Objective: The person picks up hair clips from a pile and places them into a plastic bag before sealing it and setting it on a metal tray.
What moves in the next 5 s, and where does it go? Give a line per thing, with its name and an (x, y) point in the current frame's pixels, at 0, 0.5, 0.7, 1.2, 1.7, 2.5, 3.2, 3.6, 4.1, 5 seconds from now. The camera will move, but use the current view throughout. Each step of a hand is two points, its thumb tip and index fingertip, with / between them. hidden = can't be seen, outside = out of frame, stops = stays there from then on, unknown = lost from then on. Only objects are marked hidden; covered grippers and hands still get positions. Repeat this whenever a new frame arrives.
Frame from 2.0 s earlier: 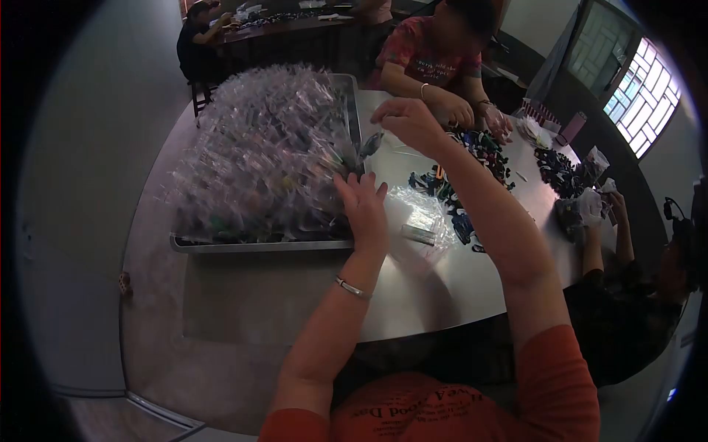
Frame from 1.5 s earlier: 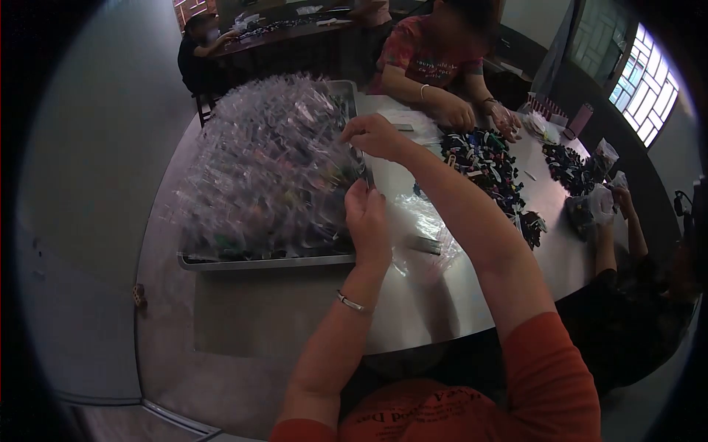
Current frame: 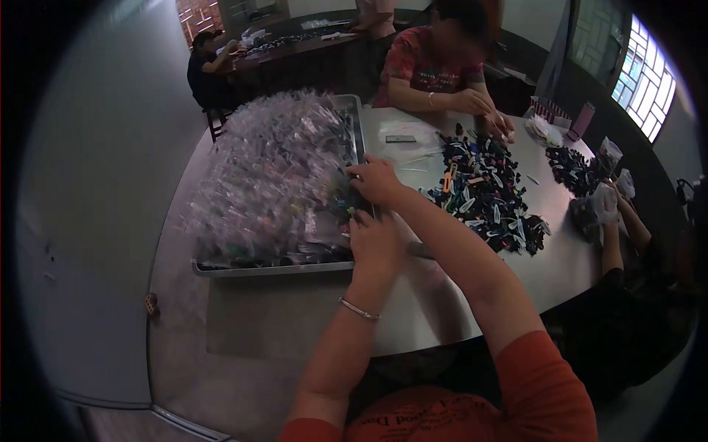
clear plastic bag: hidden hidden hidden (420, 222) (448, 203) (445, 239) (449, 242) (452, 243) (453, 240) (452, 232)
left hand: (398, 238)/(380, 206) (414, 238)/(412, 234) (415, 249)/(415, 247) (420, 251)/(414, 249) (434, 231)/(418, 214) (434, 220)/(437, 230) (449, 232)/(451, 251) (438, 224)/(446, 249) (444, 227)/(449, 253) (448, 247)/(446, 242)
right hand: (353, 184)/(349, 172) (444, 208)/(440, 200) (451, 235)/(446, 226) (429, 240)/(428, 237) (467, 201)/(467, 202) (463, 246)/(461, 233) (461, 239)/(464, 225) (468, 250)/(473, 231) (466, 246)/(467, 230) (468, 239)/(473, 238)

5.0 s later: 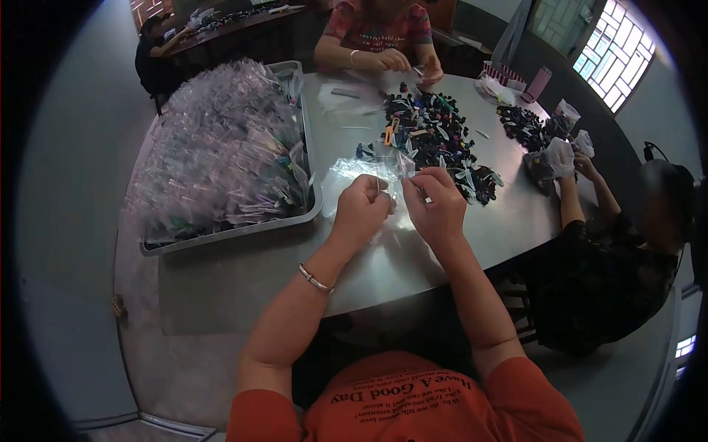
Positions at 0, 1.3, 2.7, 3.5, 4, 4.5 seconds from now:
clear plastic bag: (392, 179) (377, 186) (363, 183) (371, 192) (375, 196) (367, 200)
left hand: (389, 195)/(387, 191) (360, 159)/(384, 168) (346, 167)/(364, 164) (359, 170)/(378, 163) (359, 172)/(375, 174) (341, 169)/(364, 173)
right hand: (408, 184)/(414, 183) (398, 202)/(394, 191) (381, 191)/(382, 186) (384, 188)/(387, 182) (374, 197)/(387, 193) (448, 210)/(451, 199)

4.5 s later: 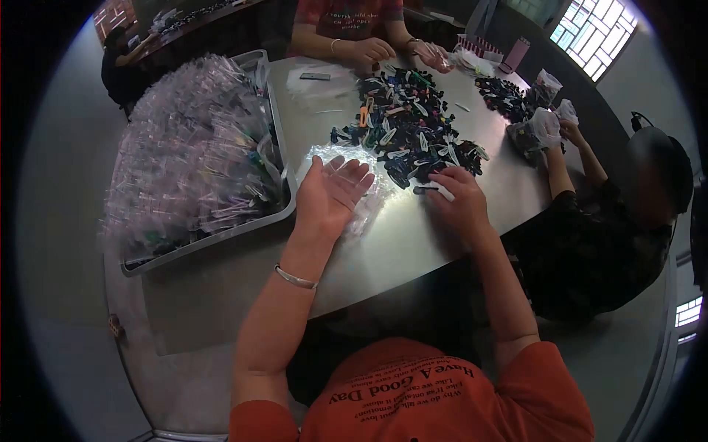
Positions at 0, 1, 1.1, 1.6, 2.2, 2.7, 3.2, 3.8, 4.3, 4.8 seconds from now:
clear plastic bag: (346, 188) (344, 184) (343, 184) (353, 183) (343, 172) (340, 175) (348, 186) (333, 178) (341, 181) (342, 182)
black hair clip: (425, 190) (370, 196) (372, 198) (353, 176) (337, 170) (332, 179) (322, 179) (313, 179) (321, 178) (321, 178)
left hand: (314, 157)/(340, 160) (307, 161)/(340, 160) (305, 160)/(338, 159) (320, 156)/(351, 153) (320, 148)/(344, 144) (312, 146)/(342, 135) (324, 158)/(353, 165) (291, 162)/(343, 159) stops
right hand: (434, 190)/(436, 179) (391, 202)/(384, 191) (389, 204)/(385, 194) (370, 183)/(373, 176) (375, 179)/(359, 167) (388, 178)/(350, 167) (383, 153)/(347, 160) (429, 193)/(429, 180) (406, 188)/(409, 179) (411, 177)/(413, 173)

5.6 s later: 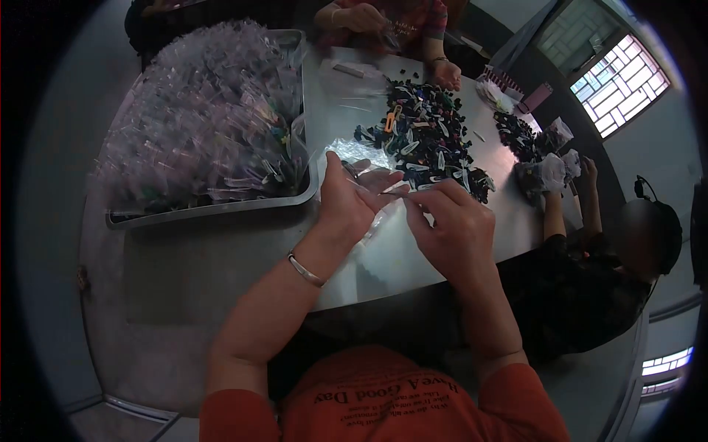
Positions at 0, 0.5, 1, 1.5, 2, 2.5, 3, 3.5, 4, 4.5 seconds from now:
black hair clip: (350, 169) (354, 167) (359, 167) (346, 172) (357, 173) (364, 173) (358, 170) stops
dark snap hair clip: (397, 190) (388, 190) (365, 175) (350, 180) (359, 181) (368, 181) (361, 177) (354, 173) stops
pale snap hair clip: hidden hidden hidden (480, 191) (465, 193) (419, 202) (389, 175) hidden hidden hidden
left hand: (328, 154)/(368, 163) (332, 153)/(372, 158) (348, 155)/(386, 160) (333, 158)/(373, 158) (340, 159)/(376, 165) (347, 160)/(387, 163) (348, 160)/(386, 164) (336, 152)/(371, 157) stops
right hand: (420, 203)/(418, 200) (401, 197)/(408, 197) (385, 194)/(387, 188) (424, 209)/(424, 200) (469, 203)/(472, 200) (435, 211)/(438, 211) (413, 176)/(414, 168) (426, 207)/(430, 195) (446, 200)/(450, 187) (421, 197)/(438, 186)

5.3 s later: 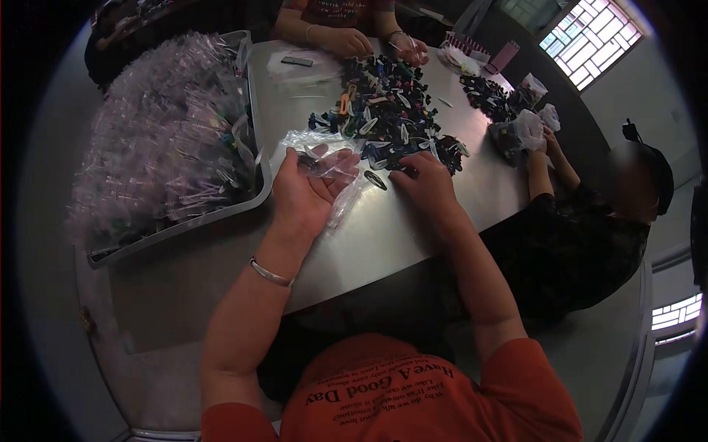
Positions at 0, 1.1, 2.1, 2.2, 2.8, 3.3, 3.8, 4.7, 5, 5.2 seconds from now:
clear plastic bag: (326, 167) (333, 163) (338, 165) (339, 165) (333, 155) (341, 153) (345, 135) (344, 142) (327, 123) (299, 103)
dark bow hair clip: (406, 170) (363, 156) (355, 170) (354, 172) (325, 160) (337, 167) (347, 154) (343, 157) hidden hidden
left hand: (288, 148)/(326, 146) (294, 148)/(334, 142) (306, 150)/(343, 150) (310, 149)/(345, 152) (300, 148)/(339, 139) (300, 141)/(327, 135) (325, 152)/(348, 152) (330, 154)/(341, 152) (329, 153)/(334, 148) (289, 136)/(285, 128)
right hand: (397, 175)/(403, 162) (375, 147)/(365, 137) (373, 179)/(362, 166) (371, 178)/(359, 165) (363, 153)/(359, 140) (374, 152)/(382, 158) (362, 133)/(359, 116) (348, 121)/(353, 109) (340, 106)/(334, 97) (314, 82)/(310, 79)

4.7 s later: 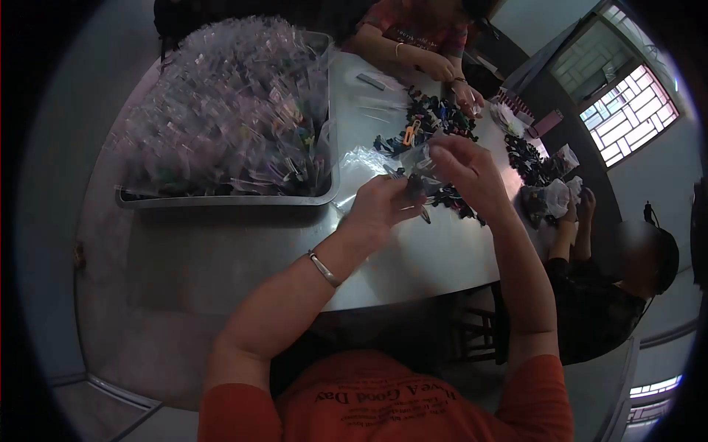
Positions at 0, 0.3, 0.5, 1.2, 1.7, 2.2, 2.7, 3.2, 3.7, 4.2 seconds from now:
clear plastic bag: (419, 172) (413, 153) (396, 127) (326, 106) (337, 105) hidden hidden hidden hidden hidden
clear plastic bag: hidden hidden hidden hidden hidden hidden (374, 171) (398, 139) (405, 152) (415, 173)
left hand: (402, 179)/(409, 180) (401, 177)/(403, 175) (370, 152)/(364, 142) (310, 119)/(309, 110) (321, 111)/(314, 92) (379, 136)/(384, 120) (375, 147)/(374, 138) (383, 147)/(372, 141) (397, 156)/(393, 167) (404, 161)/(397, 178)
right hand: (431, 157)/(433, 147) (428, 141)/(424, 132) (413, 114)/(410, 110) (351, 123)/(350, 124) (345, 128)/(341, 101) (376, 146)/(374, 124) (376, 189)/(374, 187) (410, 155)/(416, 149) (433, 183)/(414, 181) (420, 203)/(438, 175)

